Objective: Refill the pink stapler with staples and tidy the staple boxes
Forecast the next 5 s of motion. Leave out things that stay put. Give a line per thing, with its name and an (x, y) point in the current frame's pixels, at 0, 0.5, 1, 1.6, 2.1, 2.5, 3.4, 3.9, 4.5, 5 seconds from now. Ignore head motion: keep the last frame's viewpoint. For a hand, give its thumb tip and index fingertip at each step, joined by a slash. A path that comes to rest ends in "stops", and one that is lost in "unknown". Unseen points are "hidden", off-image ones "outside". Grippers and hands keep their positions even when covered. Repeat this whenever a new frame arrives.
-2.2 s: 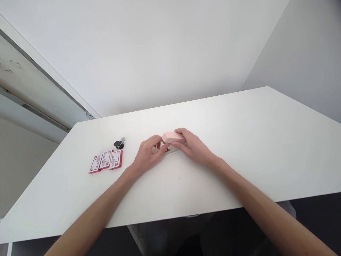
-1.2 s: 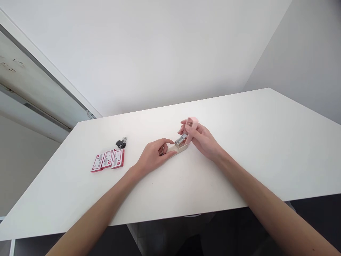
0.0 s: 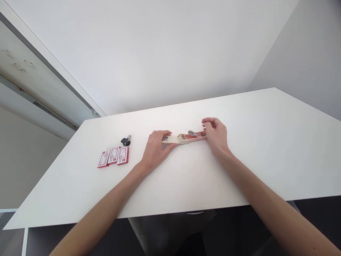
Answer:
red and white staple box: (123, 155) (123, 155) (123, 155) (148, 161) (189, 161) (189, 163) (192, 164) (202, 156) (208, 157) (207, 158)
left hand: (175, 144)/(171, 136) (167, 140)/(160, 131) (135, 167)/(125, 151) (156, 164)/(152, 153) (195, 172)/(197, 153) (195, 173)/(197, 153) (197, 176)/(197, 152) (191, 163)/(190, 147) (189, 162)/(192, 151) (188, 162)/(192, 154)
right hand: (206, 125)/(202, 122) (209, 123)/(207, 118) (215, 150)/(223, 133) (214, 154)/(216, 138) (209, 165)/(205, 164) (207, 168)/(203, 165) (207, 169)/(199, 162) (214, 159)/(210, 152) (216, 159)/(216, 151) (217, 162)/(215, 160)

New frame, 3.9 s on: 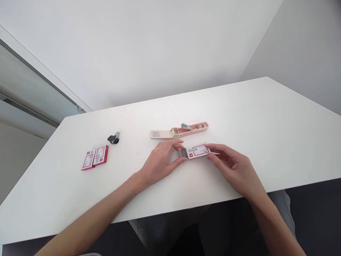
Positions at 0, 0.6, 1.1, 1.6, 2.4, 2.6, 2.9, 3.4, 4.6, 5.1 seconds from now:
red and white staple box: (197, 151) (202, 152) (202, 154) (202, 153) (202, 154) (201, 155) (200, 158) (196, 167) (182, 159) (141, 140)
left hand: (185, 159)/(183, 142) (183, 159)/(185, 147) (182, 159)/(186, 150) (182, 158)/(187, 150) (184, 159)/(186, 149) (184, 160)/(186, 150) (187, 165)/(188, 155) (193, 183)/(193, 159) (183, 164)/(186, 150) (141, 142)/(141, 131)
right hand: (209, 154)/(205, 147) (212, 155)/(211, 145) (212, 158)/(210, 155) (213, 156)/(211, 152) (210, 155)/(209, 149) (210, 156)/(209, 151) (208, 158)/(206, 150) (205, 163)/(196, 154) (204, 164)/(198, 155) (207, 161)/(200, 158)

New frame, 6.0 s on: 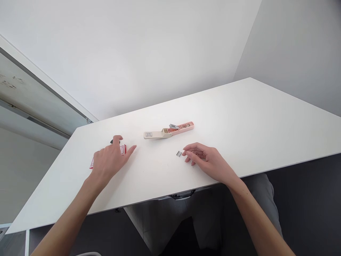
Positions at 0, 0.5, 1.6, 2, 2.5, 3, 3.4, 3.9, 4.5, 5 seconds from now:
strip of metal staples: (179, 154) (179, 154) (175, 143) (180, 107) (183, 109) (181, 111) (172, 123) (171, 123) (170, 126) hidden
left hand: (134, 146)/(121, 142) (158, 141)/(157, 129) (154, 137)/(153, 131) (153, 138)/(153, 132) stops
right hand: (187, 152)/(184, 152) (187, 154)/(182, 150) (176, 143)/(176, 144) (179, 105)/(180, 110) (182, 106)/(183, 112) (178, 113)/(179, 110) (172, 123)/(171, 124) stops

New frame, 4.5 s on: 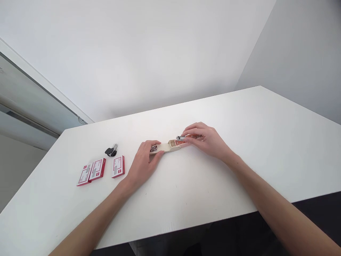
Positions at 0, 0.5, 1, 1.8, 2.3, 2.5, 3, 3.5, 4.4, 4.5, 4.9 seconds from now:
pink stapler: (177, 144) (178, 144) (178, 144) (177, 145) (174, 149) (172, 149) (171, 147) (180, 140) (180, 144) stops
red and white staple box: (97, 169) (97, 169) (97, 169) (97, 169) (97, 169) (97, 169) (97, 169) (97, 169) (97, 169) (97, 169) (108, 173)
red and white staple box: (85, 175) (85, 175) (85, 175) (85, 175) (85, 175) (85, 175) (85, 175) (85, 175) (94, 177) (95, 178) (100, 179)
left hand: (161, 150)/(161, 145) (161, 150)/(160, 145) (162, 151)/(160, 146) (165, 156)/(163, 146) (171, 163)/(167, 149) (171, 163)/(163, 144) (169, 162)/(158, 137) (165, 156)/(159, 140) (115, 163)/(108, 156) (100, 165)/(98, 159) (111, 176)/(113, 162)
right hand: (184, 137)/(181, 139) (185, 137)/(182, 136) (203, 117)/(197, 132) (185, 138)/(179, 135) (178, 150)/(175, 144) (176, 154)/(172, 146) (176, 151)/(173, 147) (188, 129)/(187, 143) (184, 136)/(190, 154) stops

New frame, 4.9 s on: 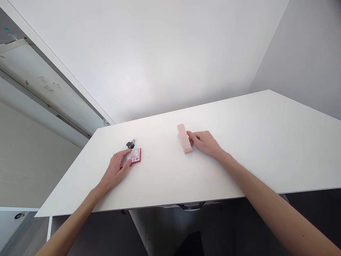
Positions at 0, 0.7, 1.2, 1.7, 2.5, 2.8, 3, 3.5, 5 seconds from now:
red and white staple box: (136, 155) (169, 149) (175, 149) (175, 153) stops
red and white staple box: (129, 158) (160, 151) (166, 152) (166, 148) (175, 153) stops
red and white staple box: (123, 161) (143, 157) (159, 153) (158, 149) (173, 145) stops
black-headed keys: (131, 144) (131, 144) (131, 144) (131, 144) (131, 144) (131, 144) (131, 144) (131, 144) (171, 137)
left hand: (131, 160)/(132, 151) (168, 156)/(165, 143) (169, 161)/(167, 143) (170, 157)/(164, 138) (186, 159)/(178, 130) (165, 138)/(164, 134) (171, 142)/(168, 137) (163, 137)/(162, 135) (161, 145)/(165, 133)

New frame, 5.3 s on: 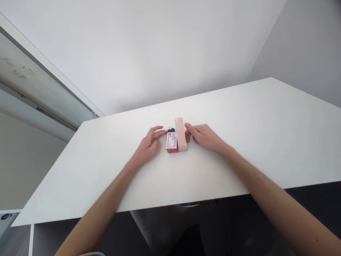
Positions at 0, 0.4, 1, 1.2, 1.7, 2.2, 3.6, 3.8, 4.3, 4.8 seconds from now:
pink stapler: (181, 134) (181, 134) (181, 135) (181, 135) (183, 134) (192, 133) (267, 113) stops
red and white staple box: (173, 152) (173, 152) (173, 152) (173, 152) (173, 153) (184, 151) (250, 133) stops
red and white staple box: (172, 150) (172, 150) (172, 150) (172, 150) (174, 149) (184, 148) (251, 129) stops
red and white staple box: (172, 141) (172, 141) (172, 141) (172, 141) (173, 140) (183, 139) (255, 122) stops
black-headed keys: (171, 129) (172, 129) (172, 129) (172, 129) (173, 129) (181, 127) (240, 114) stops
left hand: (157, 144)/(164, 129) (160, 145)/(166, 128) (154, 121)/(167, 118) (157, 120)/(168, 117) (161, 118)/(172, 116) (171, 117)/(180, 116) (213, 103)/(218, 103) (180, 109)/(187, 110) (157, 128)/(150, 136) (160, 141)/(149, 140)
right hand: (185, 124)/(185, 142) (185, 124)/(186, 142) (204, 115)/(197, 132) (222, 120)/(216, 136) (273, 133)/(259, 147) (286, 139)/(270, 152) (306, 145)/(280, 163) (254, 144)/(244, 157) (190, 124)/(191, 134) (186, 120)/(187, 130)

